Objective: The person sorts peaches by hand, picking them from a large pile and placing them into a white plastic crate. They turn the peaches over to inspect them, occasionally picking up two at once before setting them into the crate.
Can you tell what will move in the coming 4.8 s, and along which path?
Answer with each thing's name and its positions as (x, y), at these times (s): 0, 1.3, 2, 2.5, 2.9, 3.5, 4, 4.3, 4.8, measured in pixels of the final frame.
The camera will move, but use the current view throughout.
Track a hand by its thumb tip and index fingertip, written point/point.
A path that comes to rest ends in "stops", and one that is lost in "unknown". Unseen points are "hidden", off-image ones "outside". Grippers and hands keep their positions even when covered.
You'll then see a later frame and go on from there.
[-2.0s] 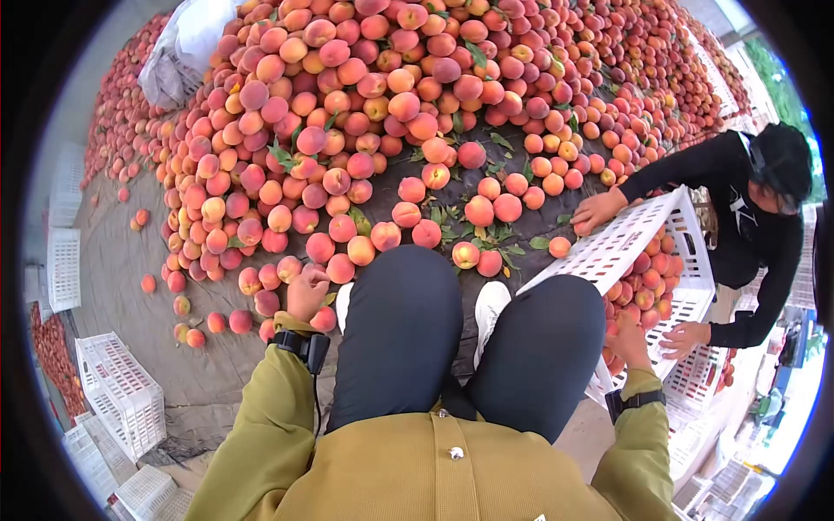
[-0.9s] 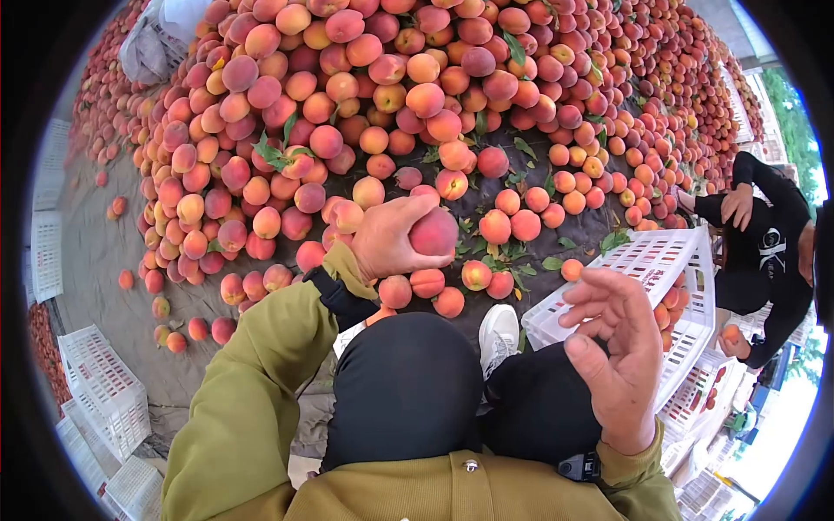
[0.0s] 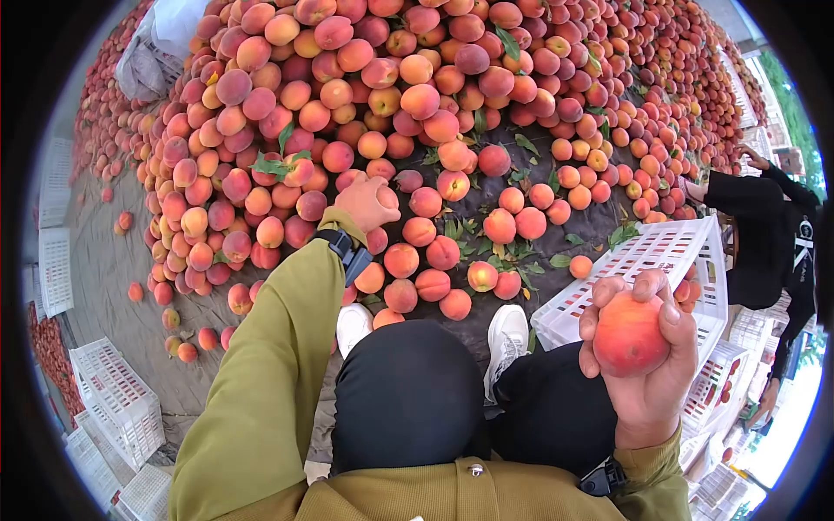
dark red and orange peach: (631, 335) (618, 352) (645, 269) (668, 340) (647, 368) (627, 345) stops
orange peach: (386, 199) hidden hidden (588, 138) (717, 409) (726, 419) (731, 418) (696, 369) (705, 379)
yellow blushed peach: hidden hidden (332, 231) (373, 241) (667, 398) (653, 414) (684, 399) (654, 352) (654, 352)
red peach: (311, 206) (338, 218) (348, 195) (603, 86) (712, 364) (685, 384) (703, 370) (659, 341) (674, 339)
left hand: (388, 210)/(383, 177) (350, 228)/(329, 204) (361, 199)/(358, 195) (641, 298)/(587, 205) (731, 370)/(706, 371) (698, 404)/(702, 368) (693, 359)/(689, 336) (679, 367)/(680, 356) (680, 373)/(681, 367)
right hand: (674, 303)/(641, 293) (660, 336)/(631, 324) (720, 298)/(705, 265) (704, 384)/(711, 344) (661, 381)/(672, 366) (690, 406)/(683, 351) (711, 384)/(700, 351) (672, 342)/(663, 329) (678, 337)/(693, 334)

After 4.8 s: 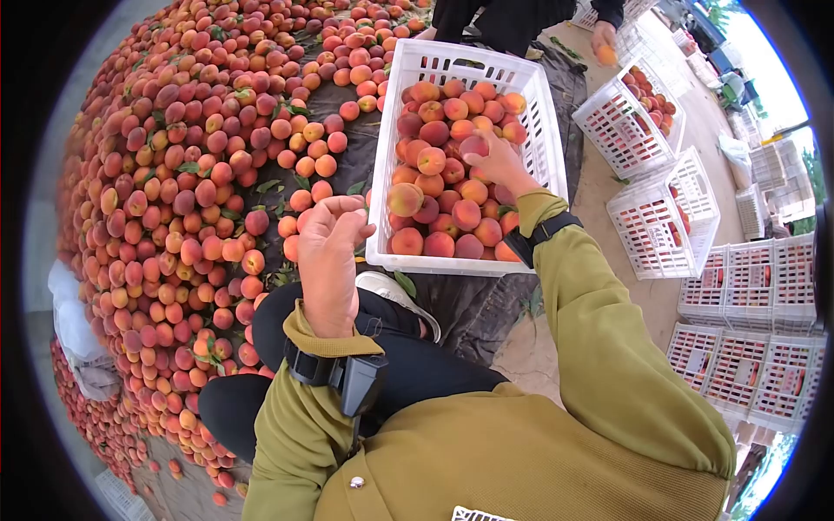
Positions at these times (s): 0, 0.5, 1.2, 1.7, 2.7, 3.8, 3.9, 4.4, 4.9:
yellow blushed peach: (405, 199) (405, 199) (407, 200) (506, 164) hidden (509, 175) stops
small orange peach: hidden hidden hidden hidden hidden hidden hidden (404, 160) (609, 250)
left hand: (356, 211)/(360, 203) (351, 212)/(353, 203) (362, 210)/(365, 204) (364, 208)/(370, 202) (362, 209)/(368, 207) (361, 210)/(366, 208) (362, 211)/(367, 209) (362, 213)/(362, 209) (205, 209)/(212, 201)
right hand: (472, 143)/(489, 121) (411, 171)/(411, 154) (411, 223)/(401, 193) (501, 181)/(509, 146) (463, 174)/(468, 152) (441, 165)/(444, 147) (444, 171)/(444, 150) (397, 172)/(408, 155) (621, 236)/(605, 242)

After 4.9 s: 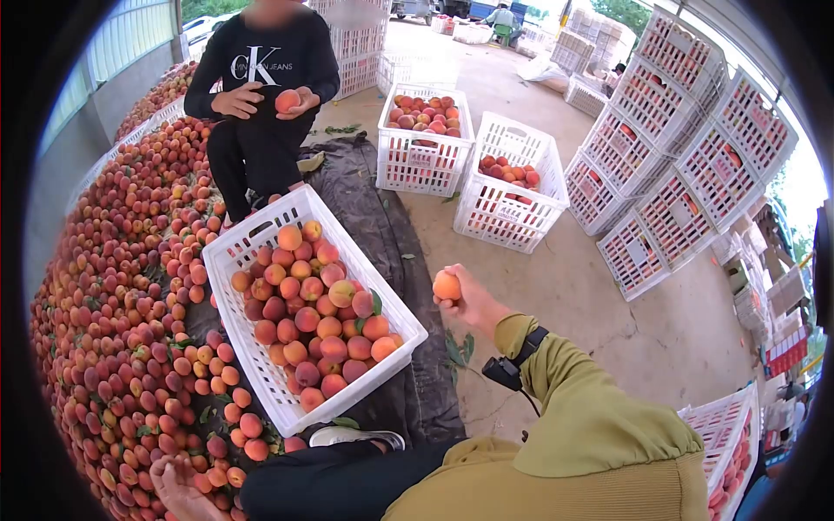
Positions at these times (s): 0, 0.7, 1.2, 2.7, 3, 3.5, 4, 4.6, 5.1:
small orange peach: (447, 285) (452, 123) hidden hidden hidden hidden hidden hidden hidden
pink and yellow spotted peach: hidden hidden hidden (186, 520) (184, 519) (162, 497) (476, 162) hidden hidden
yellow and pink peach with leaf: hidden hidden hidden hidden hidden outside outside (197, 498) (196, 457)
pink-red peach: hidden hidden hidden hidden hidden hidden outside (172, 473) (170, 507)
left hand: (165, 463)/(165, 456) (224, 499)/(226, 495) outside (218, 516)/(200, 509) (249, 516)/(227, 508) outside outside (168, 500)/(150, 462) (172, 518)/(159, 499)
right hand: (446, 267)/(439, 282) (449, 125)/(451, 134) (202, 507)/(190, 495) outside/(181, 505) (166, 512)/(184, 511) (152, 489)/(157, 490) (483, 154)/(466, 157) (214, 513)/(189, 481) (212, 474)/(179, 446)

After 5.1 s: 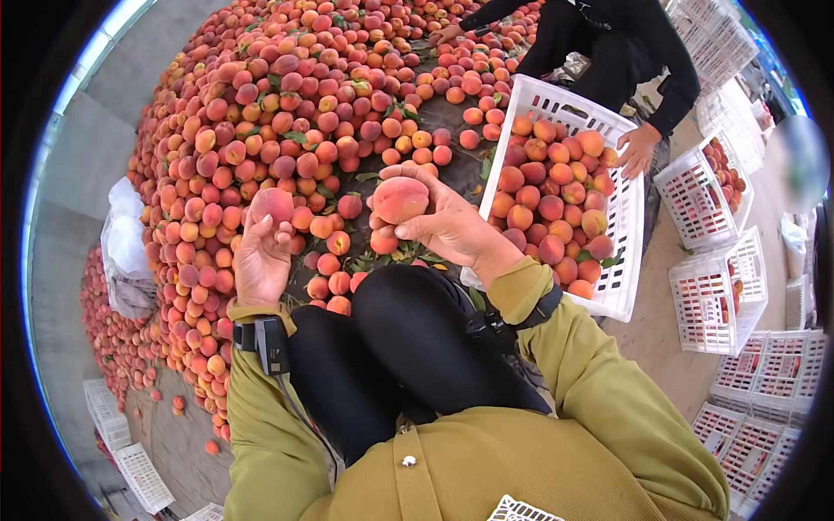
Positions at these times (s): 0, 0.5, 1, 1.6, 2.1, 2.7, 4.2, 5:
yellow and pink peach with leaf: (400, 201) (372, 220) hidden hidden hidden hidden hidden hidden
pink-red peach: (271, 208) (312, 312) hidden hidden hidden hidden hidden hidden
orange-red peach: hidden (318, 227) (318, 227) (324, 238) (336, 205) (299, 163) hidden hidden
deep pink peach: hidden hidden hidden hidden (348, 224) (308, 198) (556, 245) (597, 272)
bright orange-red peach: hidden (299, 217) (299, 217) (299, 217) (285, 217) (260, 216) (460, 221) (461, 221)
rosy peach: hidden hidden hidden (313, 226) (314, 237) (269, 255) (471, 282) (471, 280)
left hand: (261, 218)/(265, 192) (303, 298)/(312, 303) (313, 270)/(308, 251) (329, 262)/(318, 250) (322, 246)/(309, 235) (234, 222)/(277, 210) (440, 214)/(474, 210) (441, 214)/(469, 228)
right hand: (400, 230)/(388, 175) (361, 228)/(371, 222) (338, 237)/(332, 220) (334, 257)/(314, 244) (342, 202)/(336, 196) (295, 171)/(297, 144) (576, 239)/(551, 232) (602, 272)/(601, 256)

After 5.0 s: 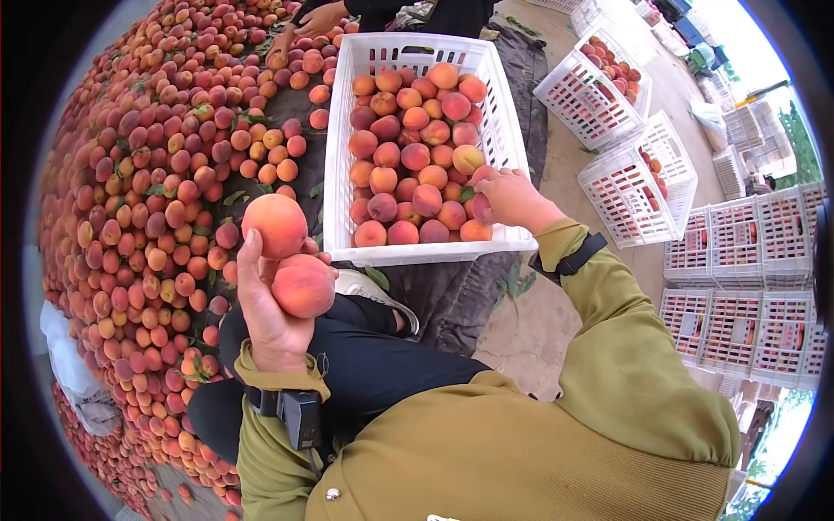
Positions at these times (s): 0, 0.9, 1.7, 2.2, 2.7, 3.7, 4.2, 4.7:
bright orange-red peach: (274, 225) (453, 229) stops
rosy peach: (304, 285) (324, 269) (459, 189) hidden hidden hidden hidden hidden
red-orange peach: hidden hidden hidden hidden (241, 384) (135, 324) (435, 156) (472, 122)
left hand: (245, 230)/(292, 226) (303, 243)/(328, 236) (107, 353)/(108, 332) (257, 450)/(259, 448) (249, 385)/(231, 375) (127, 333)/(135, 306) (155, 312)/(156, 288) (219, 437)/(223, 432)
right hand: (489, 206)/(483, 189) (457, 228)/(455, 216) (467, 203)/(461, 173) (464, 201)/(455, 168) (461, 198)/(449, 171) (426, 196)/(425, 165) (422, 163)/(430, 137) (471, 136)/(475, 106)

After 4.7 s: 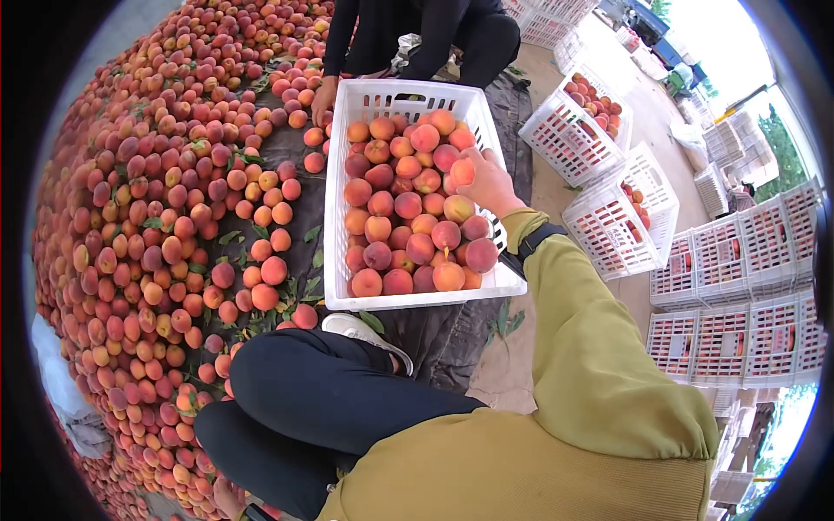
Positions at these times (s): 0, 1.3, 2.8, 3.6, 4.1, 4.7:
coral pink peach: hidden hidden (150, 375) (450, 219) (429, 160) (427, 163)
creased orange-red peach: hidden hidden (206, 439) (157, 436) (173, 423) (204, 369)
left hand: (217, 473)/(220, 468) (263, 458)/(263, 455) (226, 425)/(203, 418) (148, 439)/(154, 421) (154, 430)/(160, 400) (186, 377)/(198, 335)
right hand: (462, 185)/(466, 156) (572, 76)/(558, 72) (126, 357)/(135, 352) (450, 215)/(446, 203) (425, 166)/(450, 159) (411, 186)/(430, 153)

